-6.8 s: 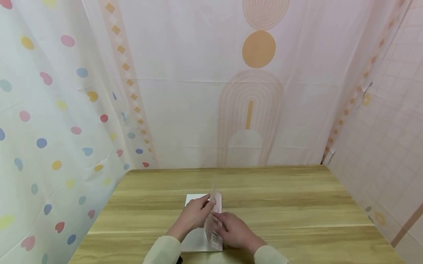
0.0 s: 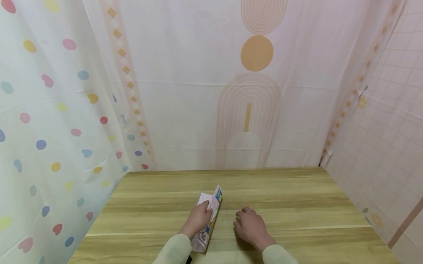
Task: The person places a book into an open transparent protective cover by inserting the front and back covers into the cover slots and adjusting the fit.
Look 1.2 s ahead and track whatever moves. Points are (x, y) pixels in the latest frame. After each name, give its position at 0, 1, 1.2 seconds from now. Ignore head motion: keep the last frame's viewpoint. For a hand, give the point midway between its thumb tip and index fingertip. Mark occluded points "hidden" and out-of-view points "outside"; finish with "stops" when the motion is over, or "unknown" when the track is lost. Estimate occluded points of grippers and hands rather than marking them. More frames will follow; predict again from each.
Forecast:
pink illustrated book with clear cover: (207, 220) (221, 210) (222, 209)
left hand: (201, 203) (203, 190) (202, 188)
right hand: (226, 218) (221, 207) (226, 202)

